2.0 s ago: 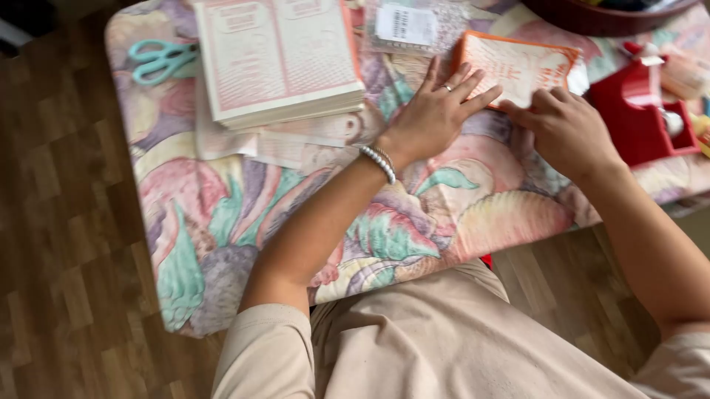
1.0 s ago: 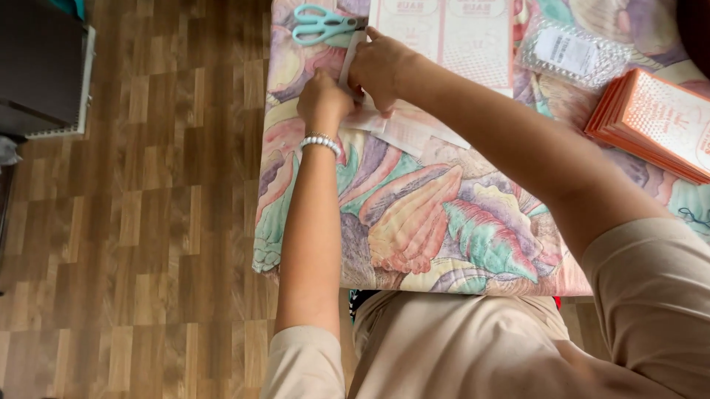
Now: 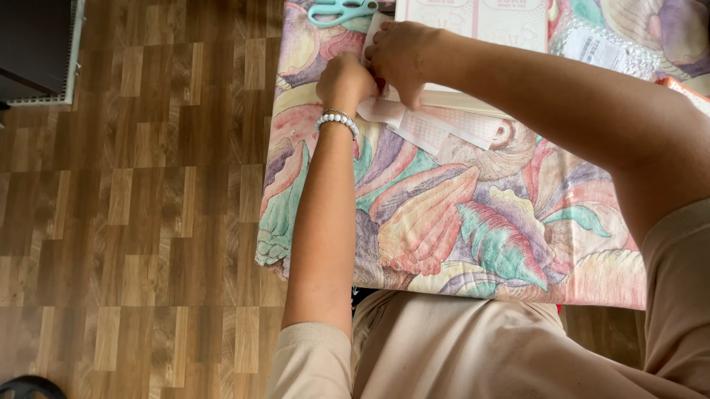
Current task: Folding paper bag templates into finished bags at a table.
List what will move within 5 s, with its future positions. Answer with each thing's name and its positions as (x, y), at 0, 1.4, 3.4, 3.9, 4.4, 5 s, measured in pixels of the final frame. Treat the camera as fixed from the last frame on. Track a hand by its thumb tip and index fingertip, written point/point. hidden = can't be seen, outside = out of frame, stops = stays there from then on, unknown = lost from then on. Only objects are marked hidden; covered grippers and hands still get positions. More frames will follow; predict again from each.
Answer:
thin bunch of printed paper bag templates: (416, 116) (407, 105) (411, 89) (358, 91) (304, 130) (504, 251)
thick stack of white and pink bag templates: (472, 33) (484, 50) (515, 61) (537, 59) (492, 41) (492, 41)
left hand: (369, 89)/(363, 76) (362, 87)/(353, 78) (373, 70)/(366, 52) (296, 94)/(301, 73) (236, 182)/(250, 169) (417, 319)/(420, 214)
right hand: (413, 108)/(383, 85) (410, 96)/(388, 84) (442, 50)/(445, 54) (435, 54)/(423, 52) (396, 96)/outside (551, 243)/(569, 233)

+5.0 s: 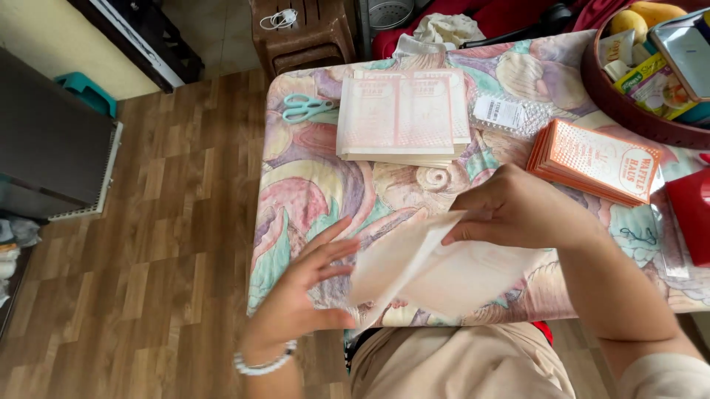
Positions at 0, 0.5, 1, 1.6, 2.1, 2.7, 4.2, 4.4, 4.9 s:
thin bunch of printed paper bag templates: (438, 264) (432, 234) (419, 237) (414, 222) (447, 205) (451, 211) (447, 204) (448, 206) (447, 200)
left hand: (348, 311)/(351, 236) (392, 229)/(369, 202) (378, 237)/(331, 192) (369, 214)/(377, 219) (392, 230)/(384, 206) (393, 220)/(366, 194) (388, 221)/(383, 208) (387, 222)/(380, 208) (391, 218)/(384, 202)
right hand: (443, 240)/(459, 233) (419, 202)/(430, 192) (391, 149)/(391, 149) (411, 275)/(412, 263) (477, 219)/(491, 207) (494, 215)/(510, 202) (504, 211)/(511, 194) (496, 213)/(504, 189) (495, 205)/(507, 178)

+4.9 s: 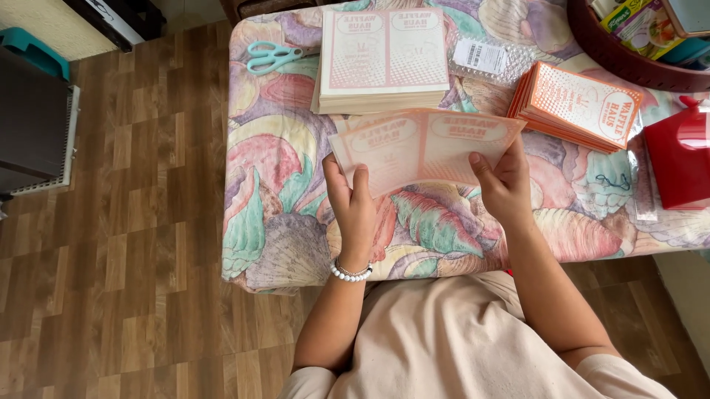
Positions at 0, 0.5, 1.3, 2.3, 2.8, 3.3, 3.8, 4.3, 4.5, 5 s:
thin bunch of printed paper bag templates: (423, 147) (428, 148) (433, 146) (428, 159) (413, 190) (416, 166) (420, 168) (421, 175) (423, 179) (417, 192)
left hand: (363, 168)/(355, 150) (368, 167)/(359, 151) (369, 157)/(366, 153) (369, 155)/(366, 163) (399, 152)/(393, 151) (367, 172)/(350, 154) (352, 164)/(356, 165) (349, 172)/(352, 175) (350, 171)/(353, 175) (367, 182)/(369, 186)
right hand: (472, 152)/(485, 122) (473, 158)/(489, 133) (471, 164)/(540, 98) (468, 134)/(478, 129) (456, 184)/(508, 72) (448, 156)/(461, 147) (453, 163)/(467, 150) (461, 169)/(474, 162) (457, 169)/(470, 158) (392, 169)/(385, 134)

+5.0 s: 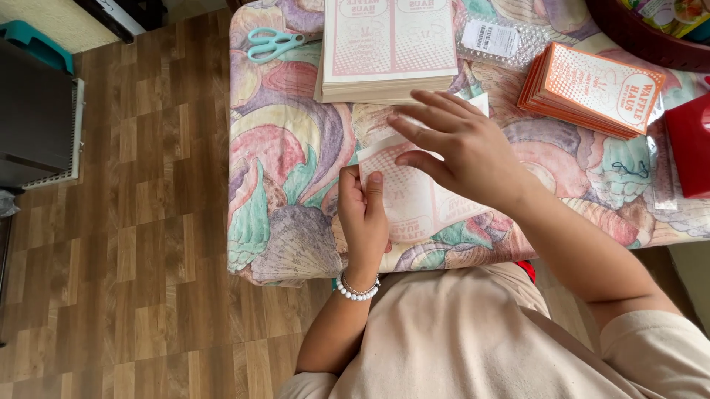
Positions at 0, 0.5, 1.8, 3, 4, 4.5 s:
thin bunch of printed paper bag templates: (426, 183) (420, 180) (409, 170) (441, 210) (432, 189) (427, 187)
left hand: (373, 173)/(375, 177) (353, 175)/(355, 180) (340, 176)/(344, 191) (368, 187)/(353, 167) (374, 163)/(342, 128) (358, 168)/(362, 178)
right hand: (399, 159)/(392, 122) (401, 160)/(404, 148) (457, 140)/(447, 133) (463, 151)/(459, 144) (470, 131)/(469, 129) (473, 154)/(479, 119)

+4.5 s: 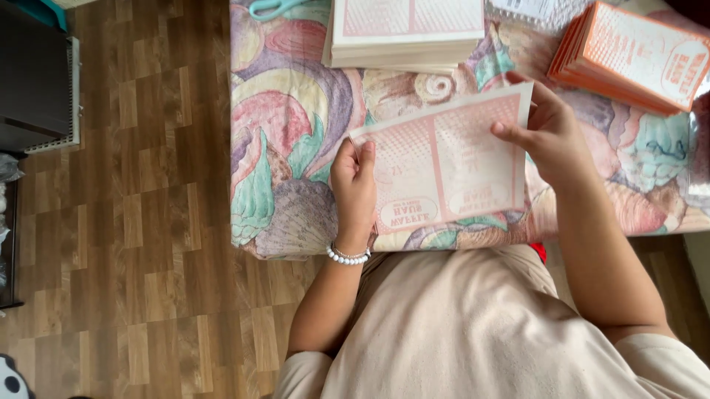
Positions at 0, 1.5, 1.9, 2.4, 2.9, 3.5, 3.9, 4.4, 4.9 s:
thin bunch of printed paper bag templates: (442, 164) (444, 135) (456, 163) (441, 168) (444, 176) (444, 158) (442, 143) (442, 130) (427, 132)
left hand: (367, 141)/(371, 152) (357, 142)/(365, 157) (373, 147)/(379, 156) (370, 151)/(374, 161) (374, 136)/(381, 130) (388, 131)/(372, 108) (366, 133)/(362, 158) (359, 137)/(367, 139) (359, 134)/(361, 151)
right hand: (494, 128)/(503, 88) (510, 124)/(521, 122) (512, 136)/(515, 123) (412, 121)/(408, 110) (402, 128)/(403, 124) (410, 112)/(410, 112) (506, 117)/(524, 102) (508, 115)/(522, 99) (436, 129)/(438, 67)

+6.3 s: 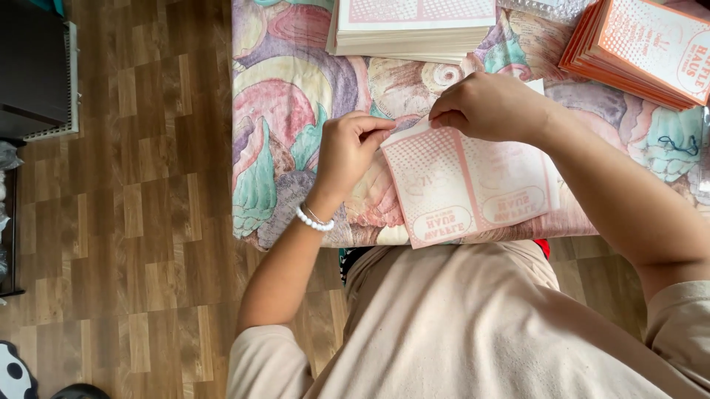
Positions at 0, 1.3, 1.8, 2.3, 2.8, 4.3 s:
thin bunch of printed paper bag templates: (466, 166) (445, 172) stops
left hand: (390, 133)/(395, 124) (375, 138)/(377, 132) (371, 138)/(379, 128) (363, 142)/(380, 137) (375, 143)/(381, 145) (373, 161)/(378, 153)
right hand: (437, 117)/(436, 123) (493, 100)/(481, 102) (444, 115)/(422, 115) (437, 128)/(434, 123) (436, 132)/(432, 132) (422, 138)/(432, 131)

